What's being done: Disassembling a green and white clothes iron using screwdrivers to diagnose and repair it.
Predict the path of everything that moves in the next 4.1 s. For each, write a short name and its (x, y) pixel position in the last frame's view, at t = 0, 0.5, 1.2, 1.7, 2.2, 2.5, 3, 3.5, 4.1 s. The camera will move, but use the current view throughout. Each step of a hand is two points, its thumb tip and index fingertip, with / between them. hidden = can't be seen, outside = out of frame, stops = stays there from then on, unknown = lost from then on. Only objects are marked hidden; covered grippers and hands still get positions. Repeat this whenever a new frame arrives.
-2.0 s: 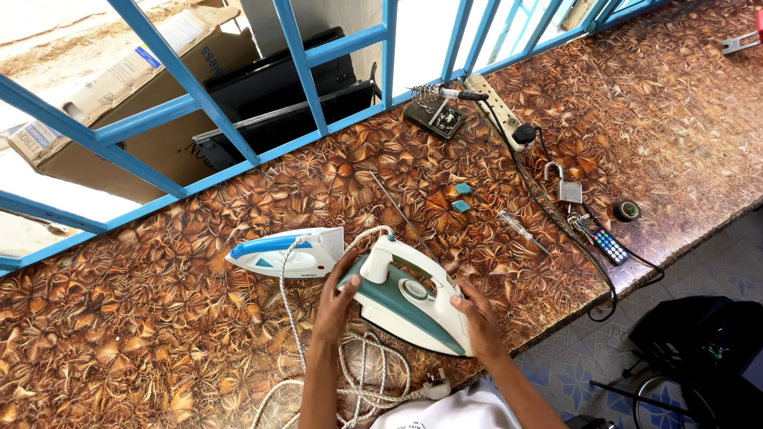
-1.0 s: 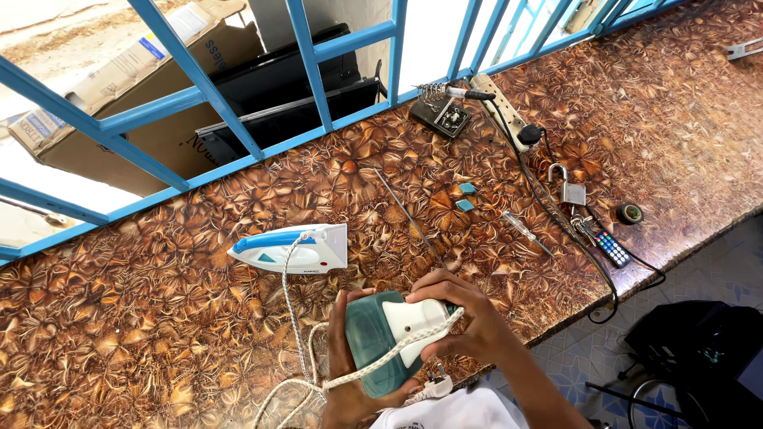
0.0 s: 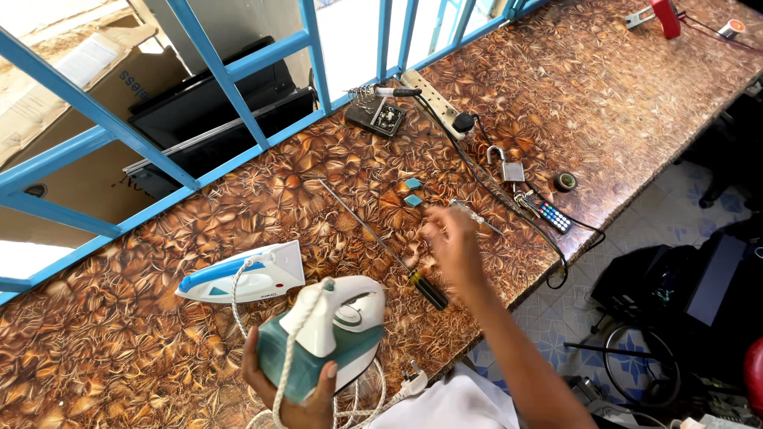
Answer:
green and white clothes iron: (322, 336) (330, 328) (339, 326) (339, 329) (335, 328) (332, 326) (335, 330) (349, 326) (342, 329)
clear-handled tester screwdriver: (476, 216) (475, 201) (439, 280) (422, 336) (418, 342) (410, 347) (414, 354) (403, 341) (418, 346)
left hand: (334, 361)/(252, 334) (346, 346)/(270, 321) (365, 343)/(288, 319) (365, 348)/(289, 320) (359, 349)/(284, 320) (352, 346)/(280, 320) (363, 354)/(286, 320) (386, 348)/(321, 310) (382, 349)/(320, 317)
right hand: (435, 228)/(432, 217) (471, 211)/(472, 203) (438, 287)/(444, 275) (414, 347)/(422, 334) (409, 351)/(401, 355) (402, 357)/(382, 355) (425, 366)/(391, 337) (438, 371)/(407, 338) (433, 357)/(402, 336)

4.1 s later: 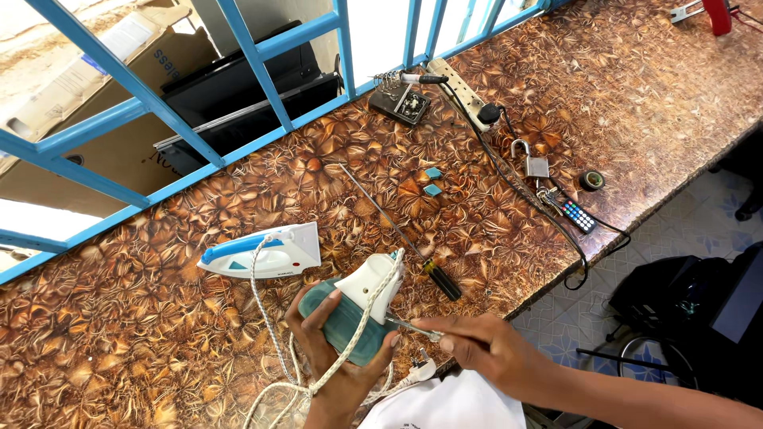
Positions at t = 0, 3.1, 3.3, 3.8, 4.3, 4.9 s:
wooden toolbox full of tools: hidden (582, 204) (582, 204) (582, 204) (524, 178) (474, 190)
left hand: (394, 332)/(335, 296) (390, 415)/(393, 394) (401, 394)/(404, 384) (424, 385)/(427, 376) (420, 368)/(423, 359) (438, 214)/(441, 200)
right hand: (444, 345)/(414, 322) (636, 331)/(636, 320) (577, 364)/(571, 349) (479, 313)/(481, 307) (446, 254)/(466, 236) (470, 285)/(496, 268)

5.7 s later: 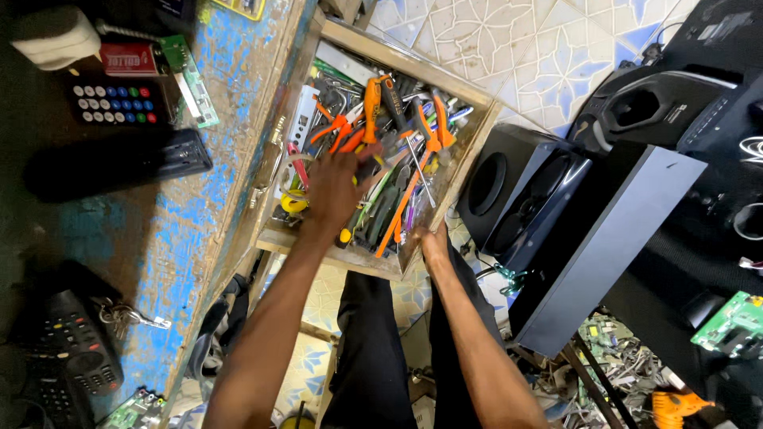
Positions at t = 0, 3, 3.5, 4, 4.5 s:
green and white clothes iron: hidden (198, 255) (198, 255) (272, 409) (276, 428)
left hand: (376, 181)/(357, 164) outside (245, 395)/(261, 381) outside/(241, 390) outside/(239, 418)
right hand: (411, 234)/(428, 210) outside outside outside outside

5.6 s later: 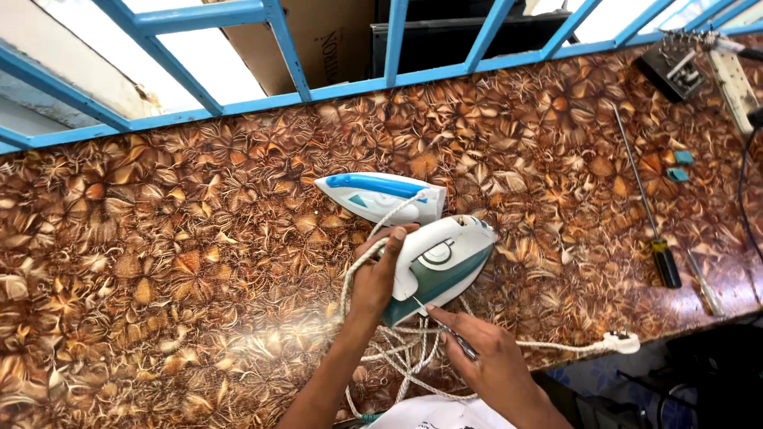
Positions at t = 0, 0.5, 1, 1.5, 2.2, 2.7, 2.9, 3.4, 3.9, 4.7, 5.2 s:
green and white clothes iron: (436, 265) (429, 262) (426, 252) (398, 232) (388, 225) (384, 229) (386, 229) (387, 232) (373, 226) (382, 229) (381, 232)
small dark-handled screwdriver: (447, 329) (438, 321) (416, 305) (425, 314) (406, 285) (414, 281) (404, 277) (413, 275) (408, 273) (401, 271) (395, 276)
left hand: (401, 233)/(416, 232) (388, 232)/(406, 234) (376, 239)/(401, 233) (411, 269)/(390, 236) (384, 238)/(375, 207) (380, 239)/(371, 206) (380, 240)/(372, 208) (380, 243)/(372, 210) (369, 240)/(358, 207) (374, 247)/(364, 209) (376, 246)/(364, 209)
right hand: (445, 337)/(428, 308) (436, 328)/(414, 296) (436, 342)/(415, 302) (434, 318)/(417, 291) (422, 297)/(401, 281) (418, 290)/(399, 280) (426, 287)/(402, 281) (417, 278)/(401, 272) (408, 290)/(389, 274) (402, 278)/(386, 274) (407, 288)/(390, 283)

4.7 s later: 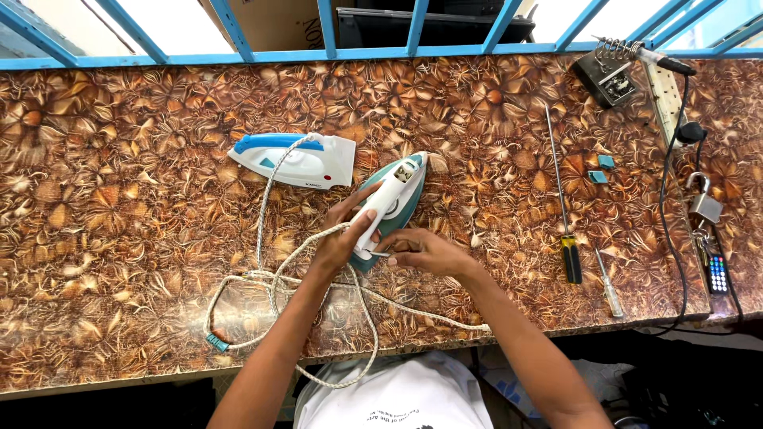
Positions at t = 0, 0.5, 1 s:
small dark-handled screwdriver: (389, 254) (381, 256) (389, 272)
right hand: (387, 260)/(375, 251) (387, 271)/(374, 260) (383, 279)/(372, 260)

